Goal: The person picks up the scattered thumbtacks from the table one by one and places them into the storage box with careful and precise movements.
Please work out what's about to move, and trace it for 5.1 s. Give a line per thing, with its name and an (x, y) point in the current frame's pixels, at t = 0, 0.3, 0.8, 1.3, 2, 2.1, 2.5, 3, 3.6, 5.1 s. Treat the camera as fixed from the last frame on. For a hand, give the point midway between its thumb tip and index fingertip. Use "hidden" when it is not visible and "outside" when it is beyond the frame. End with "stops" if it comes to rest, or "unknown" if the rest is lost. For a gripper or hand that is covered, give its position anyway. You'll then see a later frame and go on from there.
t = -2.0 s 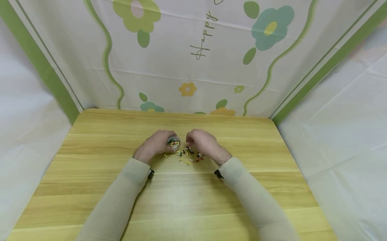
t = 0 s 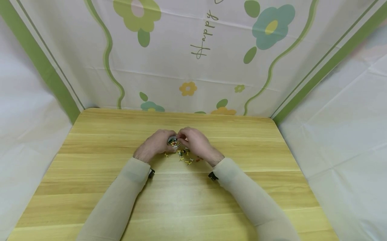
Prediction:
right hand: (177, 141) (174, 140) (179, 140) (192, 144) (200, 156) (199, 156) (199, 156) (196, 151) (186, 140) (190, 145)

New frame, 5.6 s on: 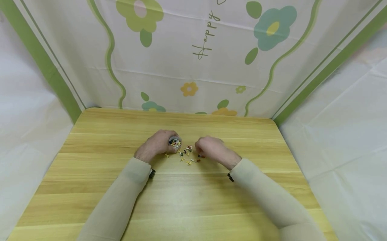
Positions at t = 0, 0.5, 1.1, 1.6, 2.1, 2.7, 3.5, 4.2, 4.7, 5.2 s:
red thumbtack: (202, 156) (202, 155) hidden hidden (180, 139) hidden hidden hidden hidden hidden
yellow thumbtack: hidden hidden hidden hidden hidden hidden (200, 153) (199, 151) (192, 147) (185, 141)
right hand: (202, 153) (203, 158) (202, 155) (192, 144) (180, 140) (177, 139) (196, 146) (198, 153) (195, 149) (184, 143)

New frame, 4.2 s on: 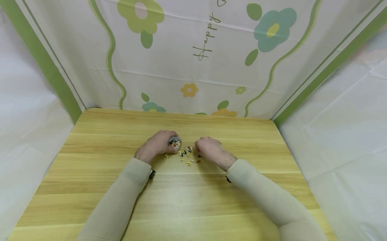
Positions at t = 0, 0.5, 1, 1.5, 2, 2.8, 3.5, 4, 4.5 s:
red thumbtack: (198, 161) (198, 161) (198, 161) (198, 161) (198, 161) (198, 161) (197, 161) (196, 156) (189, 146)
yellow thumbtack: (199, 152) (192, 147) (185, 142) (180, 139) (178, 140) hidden hidden hidden hidden
right hand: (198, 153) (196, 149) (185, 144) (179, 141) (177, 141) (192, 151) (197, 163) (197, 157) (189, 148)

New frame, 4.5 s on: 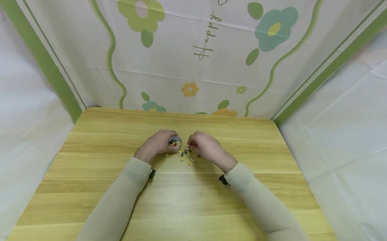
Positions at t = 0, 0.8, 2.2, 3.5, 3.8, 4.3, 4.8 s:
red thumbtack: (189, 146) (177, 141) hidden hidden hidden hidden hidden
black thumbtack: (199, 156) hidden (198, 154) (190, 145) (185, 141) (176, 139) hidden
right hand: (189, 147) (177, 140) (200, 153) (190, 146) (184, 142) (175, 140) (178, 138)

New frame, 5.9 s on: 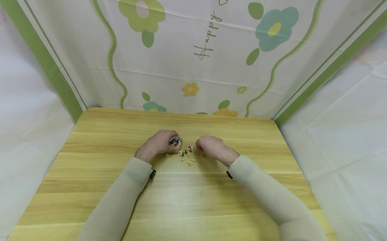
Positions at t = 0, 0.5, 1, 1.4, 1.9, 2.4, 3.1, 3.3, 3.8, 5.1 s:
yellow thumbtack: (201, 153) (200, 152) (195, 148) (191, 145) (186, 140) (178, 139) hidden hidden hidden hidden
dark thumbtack: (204, 155) (204, 155) (204, 155) (204, 155) (204, 155) (204, 155) (204, 155) (204, 155) (203, 153) (200, 148)
right hand: (202, 152) (201, 153) (196, 148) (193, 144) (186, 141) (177, 140) (187, 140) (192, 143) (201, 152) (198, 148)

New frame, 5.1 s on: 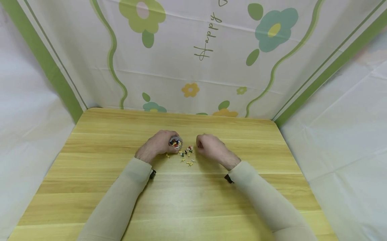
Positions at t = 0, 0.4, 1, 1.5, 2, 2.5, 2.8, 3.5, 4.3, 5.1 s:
small round clear storage box: (175, 143) (175, 143) (175, 143) (175, 143) (177, 143) (177, 141) (185, 139) (203, 142) (203, 145) (203, 148)
dark thumbtack: (200, 148) (193, 143) (185, 139) (179, 139) hidden hidden hidden hidden hidden hidden
left hand: (178, 146) (178, 146) (178, 145) (178, 146) (176, 135) (171, 126) (170, 127) (174, 134) (169, 151) (163, 154)
right hand: (198, 148) (194, 144) (184, 140) (179, 141) (181, 137) (174, 140) (183, 137) (201, 143) (201, 146) (202, 149)

